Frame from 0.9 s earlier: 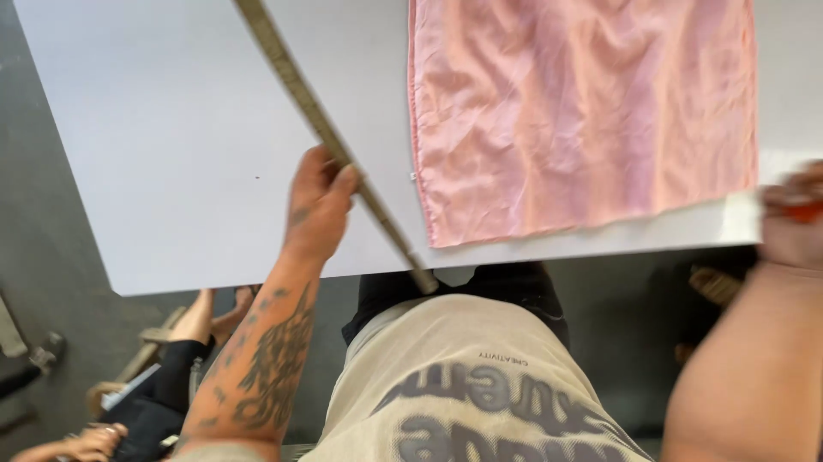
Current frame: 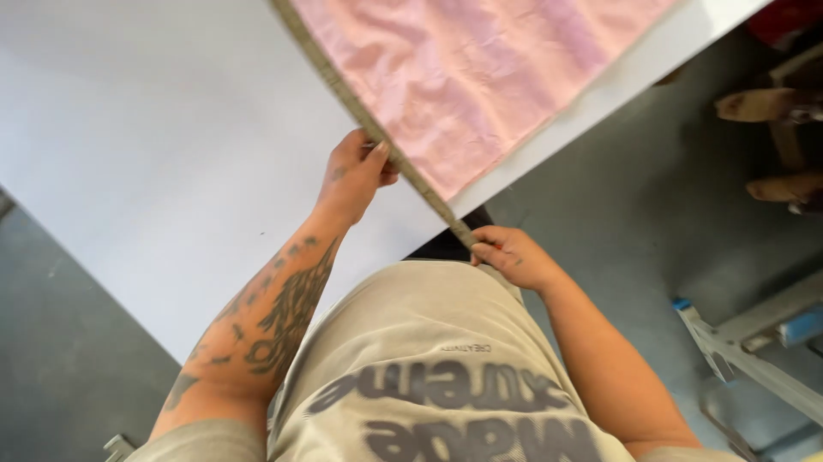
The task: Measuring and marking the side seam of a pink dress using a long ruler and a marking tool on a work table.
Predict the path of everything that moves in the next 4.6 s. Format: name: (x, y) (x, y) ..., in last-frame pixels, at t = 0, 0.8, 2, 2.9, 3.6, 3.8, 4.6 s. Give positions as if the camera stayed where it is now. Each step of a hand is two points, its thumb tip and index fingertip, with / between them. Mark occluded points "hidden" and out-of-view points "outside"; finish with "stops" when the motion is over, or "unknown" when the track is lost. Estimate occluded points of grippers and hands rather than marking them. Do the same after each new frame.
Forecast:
long metal ruler: (370, 126) (367, 134) (382, 121) (396, 148) (385, 138) (404, 148) (383, 129)
small red marking tool: hidden hidden (494, 236) (542, 277) hidden hidden hidden
left hand: (383, 141)/(379, 134) (363, 117)/(316, 66) (332, 100)/(334, 57) (351, 129)/(349, 92) (356, 125)/(353, 85) (361, 111)/(346, 75) (340, 80)/(324, 39)
right hand: (472, 248)/(465, 243) (467, 243)/(467, 255) (476, 235)/(471, 242) (521, 279)/(511, 283) (520, 278)/(509, 271) (520, 271)/(508, 274) (483, 241)/(475, 243)

